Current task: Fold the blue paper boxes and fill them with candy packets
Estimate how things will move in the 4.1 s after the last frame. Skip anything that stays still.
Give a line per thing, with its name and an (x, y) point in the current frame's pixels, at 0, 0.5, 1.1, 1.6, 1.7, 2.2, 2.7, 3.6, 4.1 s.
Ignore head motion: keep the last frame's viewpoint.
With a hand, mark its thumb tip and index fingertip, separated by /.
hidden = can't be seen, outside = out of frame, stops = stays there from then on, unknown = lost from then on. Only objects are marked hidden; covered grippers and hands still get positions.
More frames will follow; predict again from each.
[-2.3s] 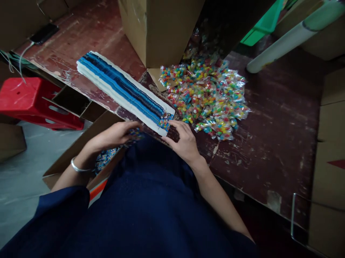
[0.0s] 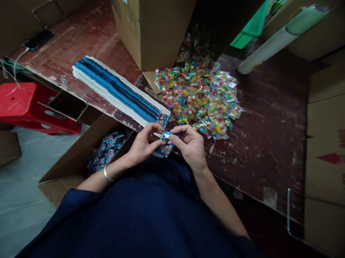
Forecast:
small blue printed paper box: (166, 144) (162, 149) (145, 164) (177, 143) (178, 142) (176, 145) (172, 144) hidden hidden
small blue printed paper box: (162, 119) (162, 119) (162, 119) (162, 119) (162, 119) (162, 119) (162, 119) (162, 121) (161, 132)
clear packet of colorful candy: hidden hidden (200, 128) (187, 133) (185, 134) hidden hidden hidden hidden
left hand: (171, 142)/(162, 132) (167, 144)/(167, 135) (139, 161)/(146, 158) (175, 149)/(171, 142) (176, 148)/(172, 142) (182, 152)/(176, 139) (175, 149)/(169, 132) (127, 137)/(132, 128) (160, 125)/(164, 129)
right hand: (170, 134)/(174, 135) (172, 138)/(169, 143) (197, 128)/(194, 126) (194, 132)/(196, 130) (190, 133)/(190, 132) (180, 141)/(181, 138) (174, 136)/(178, 135) (158, 137)/(159, 128) (167, 149)/(162, 149)

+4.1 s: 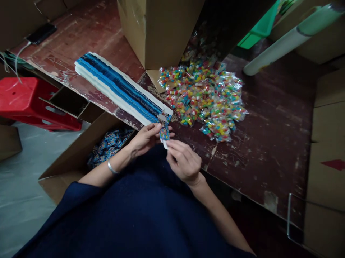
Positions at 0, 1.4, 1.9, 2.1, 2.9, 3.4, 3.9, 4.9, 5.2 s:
small blue printed paper box: (164, 132) (169, 149) (172, 150) (171, 151) (157, 161) (180, 149) (184, 144) (175, 148) (144, 142)
clear packet of colorful candy: hidden hidden hidden hidden (224, 133) (191, 137) hidden hidden hidden
left hand: (164, 125)/(168, 129) (175, 150)/(169, 136) (173, 152)/(176, 135) (173, 152)/(178, 136) (153, 161)/(157, 159) (179, 153)/(177, 146) (185, 150)/(181, 133) (174, 150)/(179, 135) (145, 144)/(151, 140)
right hand: (170, 150)/(165, 149) (179, 140)/(184, 138) (179, 139)/(181, 141) (179, 139)/(181, 144) (220, 129)/(220, 128) (197, 143)/(191, 139) (191, 143)/(194, 132) (181, 138)/(182, 144) (166, 141)/(169, 130)

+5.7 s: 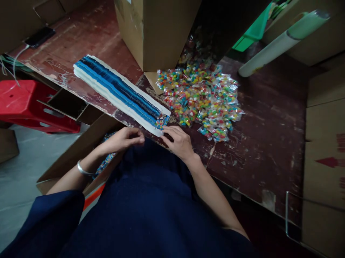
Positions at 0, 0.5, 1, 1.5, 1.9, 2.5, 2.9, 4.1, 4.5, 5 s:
small blue printed paper box: (161, 122) (167, 140) (170, 151) (172, 146) (170, 153) (168, 153) (138, 140) (171, 144) (173, 144) (169, 155)
left hand: (146, 140)/(143, 142) (167, 142)/(172, 134) (173, 157)/(175, 151) (176, 149)/(171, 133) (176, 152)/(167, 137) (172, 152)/(173, 138) (145, 139)/(139, 128) (165, 148)/(169, 142) (173, 150)/(171, 131) (175, 159)/(171, 142)
right hand: (162, 135)/(160, 133) (170, 151)/(173, 135) (174, 152)/(182, 152) (178, 143)/(180, 136) (179, 143)/(184, 140) (177, 138)/(179, 147) (169, 143)/(168, 137) (187, 141)/(180, 142) (181, 140)/(181, 135) (173, 141)/(181, 137)

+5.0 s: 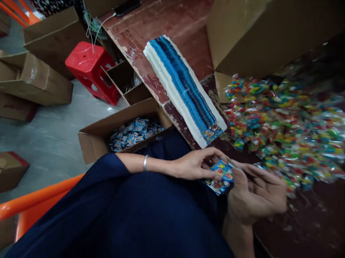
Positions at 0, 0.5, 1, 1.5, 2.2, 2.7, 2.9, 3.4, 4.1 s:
small blue printed paper box: (220, 177) (213, 171) hidden hidden hidden hidden hidden hidden hidden
small blue printed paper box: (212, 133) (212, 133) (212, 133) (218, 139) (220, 162) (223, 175) (218, 171) (214, 172) (208, 177)
left hand: (232, 187)/(226, 163) (211, 178)/(226, 161) (169, 141)/(180, 139) (209, 142)/(201, 148) (233, 169)/(226, 166) (242, 183)/(234, 166) (240, 183)/(230, 160) (237, 184)/(226, 157) (228, 181)/(219, 166)
right hand: (234, 165)/(247, 166) (221, 161)/(227, 168) (201, 148)/(211, 138) (215, 155)/(212, 152) (228, 172)/(242, 167) (243, 173)/(243, 169) (243, 173)/(243, 171) (236, 167)/(237, 167) (222, 176)/(222, 173)

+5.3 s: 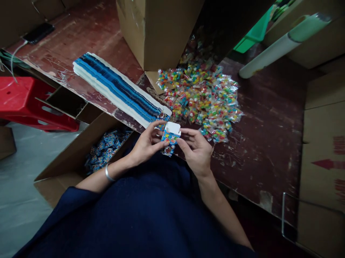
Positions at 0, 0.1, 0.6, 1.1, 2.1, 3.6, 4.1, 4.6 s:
small blue printed paper box: (170, 140) (171, 141) (169, 149) (165, 148) hidden hidden hidden hidden
small blue printed paper box: (162, 118) (162, 118) (162, 118) (162, 118) (160, 132) (163, 146) (164, 148) (152, 165)
left hand: (173, 144)/(168, 126) (174, 146)/(169, 128) (174, 148)/(164, 135) (167, 147)/(168, 136) (158, 125)/(162, 130) (168, 144)/(163, 132) (167, 146)/(168, 133) (148, 162)/(155, 151)
right hand: (175, 138)/(177, 130) (174, 140)/(177, 134) (174, 138)/(177, 140) (171, 135)/(172, 141) (164, 151)/(159, 147) (169, 136)/(173, 137) (169, 135)/(172, 140) (207, 132)/(214, 127)

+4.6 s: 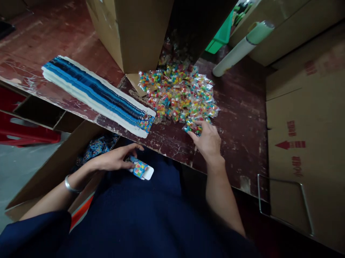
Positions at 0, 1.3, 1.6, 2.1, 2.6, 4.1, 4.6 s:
small blue printed paper box: (141, 169) (158, 143) (158, 147) (161, 144) (159, 144) (146, 153) hidden
clear packet of colorful candy: (193, 129) (169, 141) (165, 143) (165, 139) (161, 136) hidden hidden
left hand: (136, 167)/(142, 154) (153, 148)/(156, 142) (153, 151)/(158, 146) (160, 150)/(160, 136) (157, 148)/(157, 133) (146, 150)/(149, 141) (122, 137)/(123, 133)
right hand: (190, 129)/(196, 124) (169, 137)/(167, 139) (165, 138)/(165, 141) (172, 136)/(170, 134) (164, 139)/(164, 137) (154, 139)/(152, 144) (145, 135)/(144, 130)

